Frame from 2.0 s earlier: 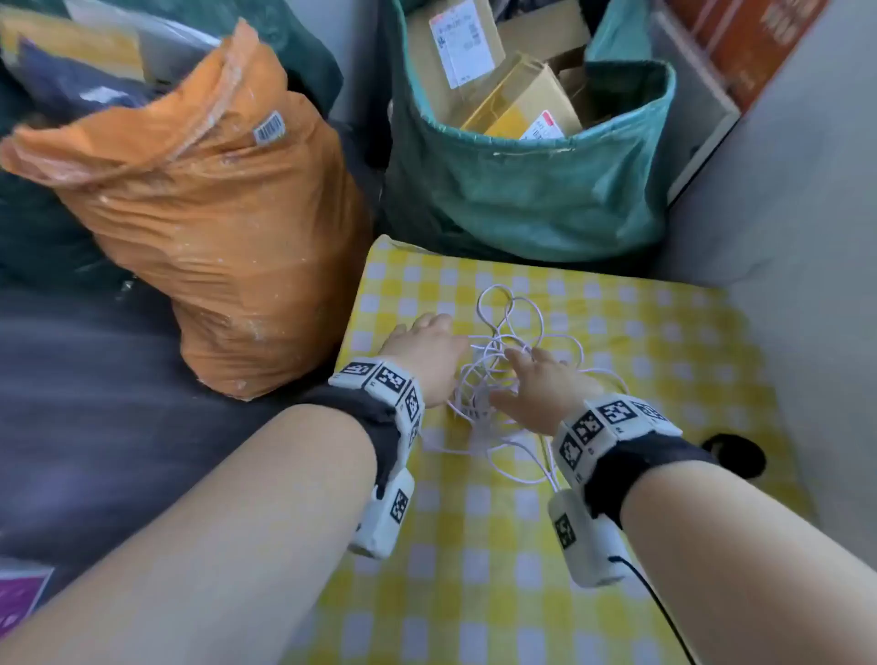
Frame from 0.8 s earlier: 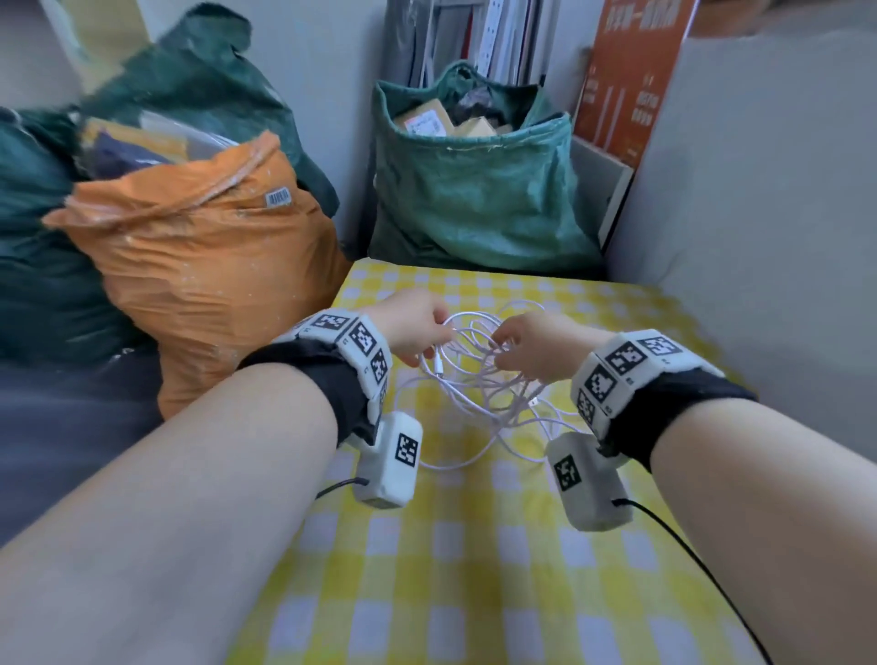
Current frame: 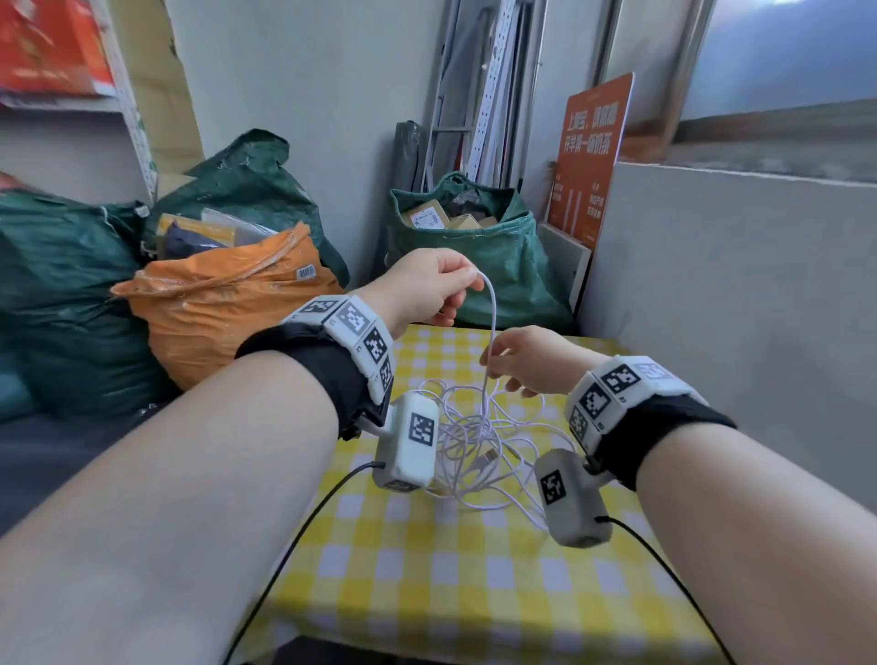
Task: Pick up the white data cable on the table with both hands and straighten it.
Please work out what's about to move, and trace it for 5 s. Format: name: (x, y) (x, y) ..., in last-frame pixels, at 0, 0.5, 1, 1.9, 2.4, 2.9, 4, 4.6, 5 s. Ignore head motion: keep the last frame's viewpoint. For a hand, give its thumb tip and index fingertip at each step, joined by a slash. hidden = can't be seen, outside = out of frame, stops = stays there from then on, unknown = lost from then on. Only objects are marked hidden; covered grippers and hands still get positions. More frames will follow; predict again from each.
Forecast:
white data cable: (482, 432) (481, 452) (478, 455) (466, 463) (466, 465) (478, 436) (500, 428) (507, 434) (498, 427)
left hand: (470, 273)/(480, 291) (463, 358)/(437, 318) (405, 397)/(403, 411) (416, 464)/(421, 464) (409, 426)/(426, 426) (449, 348)/(457, 353) (444, 349)/(426, 336) (500, 416)/(505, 427) (477, 405)/(496, 409)
right hand: (489, 361)/(483, 368) (503, 343)/(501, 355) (507, 374)/(508, 386) (503, 440)/(510, 454) (496, 439)/(505, 438) (464, 363)/(460, 366) (526, 352)/(518, 373) (506, 377)/(517, 387) (523, 386)/(506, 397)

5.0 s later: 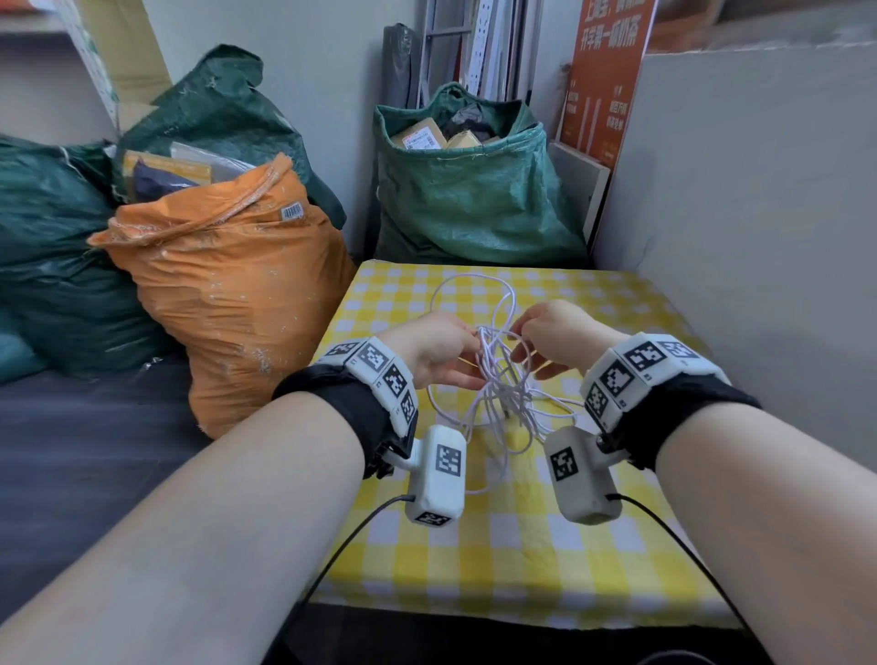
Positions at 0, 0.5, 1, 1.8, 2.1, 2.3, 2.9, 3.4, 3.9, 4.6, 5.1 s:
white data cable: (502, 377) (493, 382) (492, 401) (479, 395) (475, 396) (476, 396) (469, 392) (473, 392) (463, 408) (481, 403) (456, 397)
left hand: (477, 353)/(498, 358) (451, 327)/(464, 316) (467, 336)/(475, 353) (439, 318)/(433, 340) (430, 324)/(420, 343) (462, 309)/(457, 329) (423, 320)/(411, 340) (479, 304)/(468, 326) (433, 355)/(424, 359) (466, 413)/(466, 398) (431, 371)/(411, 380)
right hand: (530, 330)/(511, 343) (483, 353)/(497, 369) (531, 267)/(525, 291) (570, 279)/(555, 289) (630, 294)/(617, 291) (530, 298)/(515, 274) (621, 262)/(612, 269) (501, 297)/(497, 310) (659, 288)/(657, 290) (513, 363)/(522, 373) (540, 289)/(529, 313)

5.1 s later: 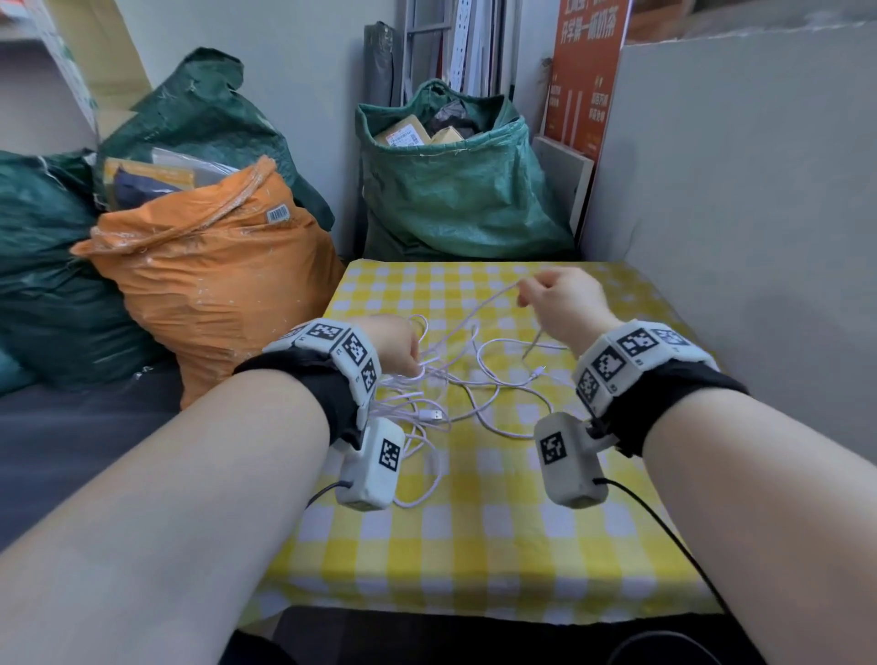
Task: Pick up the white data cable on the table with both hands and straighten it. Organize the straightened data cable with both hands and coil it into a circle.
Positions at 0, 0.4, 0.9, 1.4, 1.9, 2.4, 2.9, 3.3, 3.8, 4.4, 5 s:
white data cable: (445, 391) (446, 378) (457, 383) (443, 370) (447, 359) (452, 353) (432, 341) (440, 343) (436, 339) (429, 345) (437, 324)
right hand: (524, 280)/(514, 305) (584, 300)/(578, 303) (550, 350)/(542, 357) (516, 388)/(512, 380) (546, 263)/(537, 262) (465, 266)/(458, 264) (568, 244)/(563, 254) (458, 236)/(446, 216) (497, 227)/(509, 251) (482, 216)/(492, 192) (534, 220)/(522, 224)

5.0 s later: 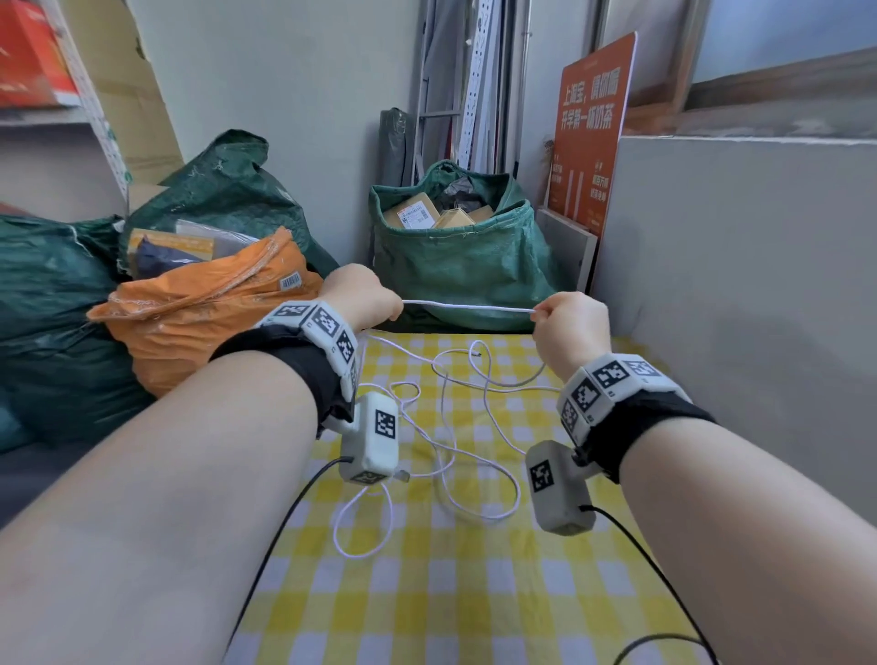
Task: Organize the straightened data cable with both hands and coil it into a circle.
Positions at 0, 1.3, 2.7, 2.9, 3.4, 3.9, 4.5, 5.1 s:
white data cable: (445, 418) (444, 435) (449, 438) (451, 435) (453, 413) (441, 405) (447, 426) (447, 440)
left hand: (392, 315)/(378, 321) (421, 331)/(420, 335) (396, 305)/(405, 322) (434, 306)/(445, 320) (406, 318)/(405, 328) (417, 329)/(443, 332) (432, 384)/(440, 387) (440, 397)/(447, 398)
right hand: (543, 313)/(531, 315) (521, 317)/(503, 302) (583, 331)/(573, 332) (509, 313)/(504, 282) (570, 318)/(553, 312) (489, 320)/(482, 302) (527, 315)/(517, 334) (444, 376)/(440, 370)

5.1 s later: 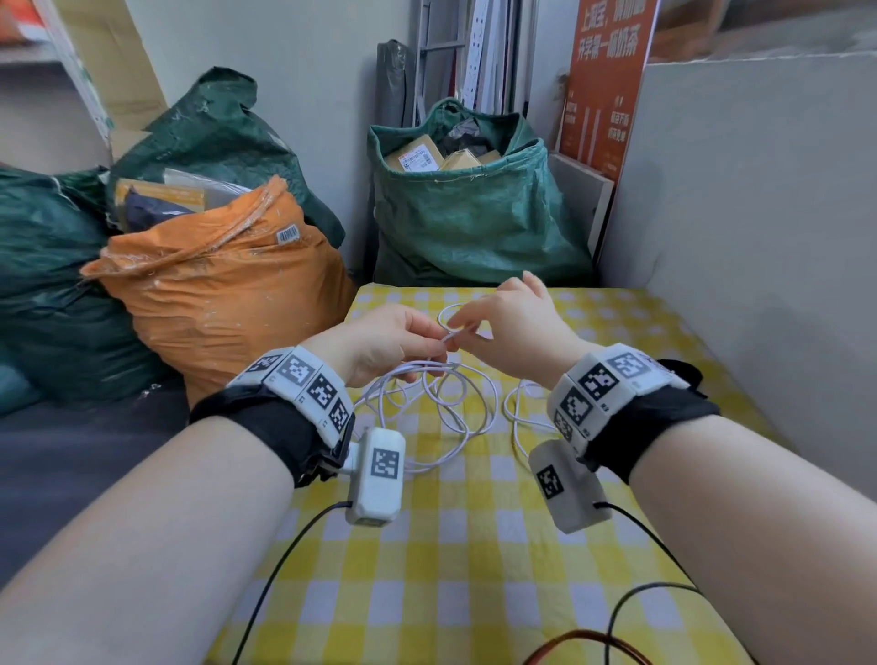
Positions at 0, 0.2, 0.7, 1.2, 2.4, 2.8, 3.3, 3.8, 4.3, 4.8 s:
white data cable: (455, 394) (453, 392) (454, 388) (454, 388) (439, 365) (463, 347) (423, 368) (434, 376) (445, 373) (442, 348)
left hand: (448, 349)/(455, 351) (451, 356)/(449, 364) (424, 367)/(428, 386) (395, 363)/(406, 372) (407, 232)/(401, 248) (382, 281)/(383, 298) (442, 290)/(446, 302) (406, 316)/(409, 323) (439, 319)/(438, 320) (409, 310)/(415, 326)
right hand: (452, 328)/(447, 322) (466, 317)/(462, 327) (527, 288)/(514, 300) (549, 277)/(535, 288) (605, 290)/(599, 300) (617, 316)/(611, 318) (446, 291)/(446, 298) (560, 280)/(563, 306) (452, 296)/(444, 304) (524, 267)/(515, 284)

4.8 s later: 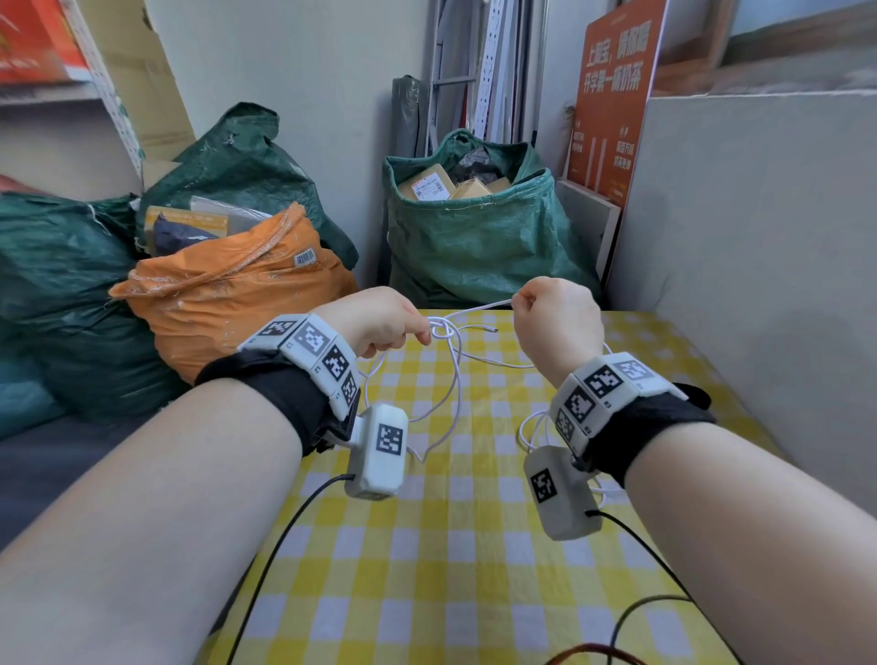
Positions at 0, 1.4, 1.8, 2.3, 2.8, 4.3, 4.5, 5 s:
white data cable: (452, 370) (457, 367) (448, 372) (443, 354) (452, 368) (444, 390) (431, 367) (431, 371)
left hand: (421, 333)/(426, 349) (458, 348)/(450, 338) (457, 342)/(455, 362) (437, 345)/(426, 344) (467, 302)/(469, 323) (453, 337)/(454, 356) (419, 340)/(424, 345) (413, 339)/(428, 340)
right hand: (531, 293)/(522, 309) (461, 334)/(490, 357) (475, 321)/(473, 336) (459, 308)/(464, 327) (462, 285)/(471, 320) (458, 311)/(444, 319) (500, 294)/(499, 314) (492, 309)/(470, 302)

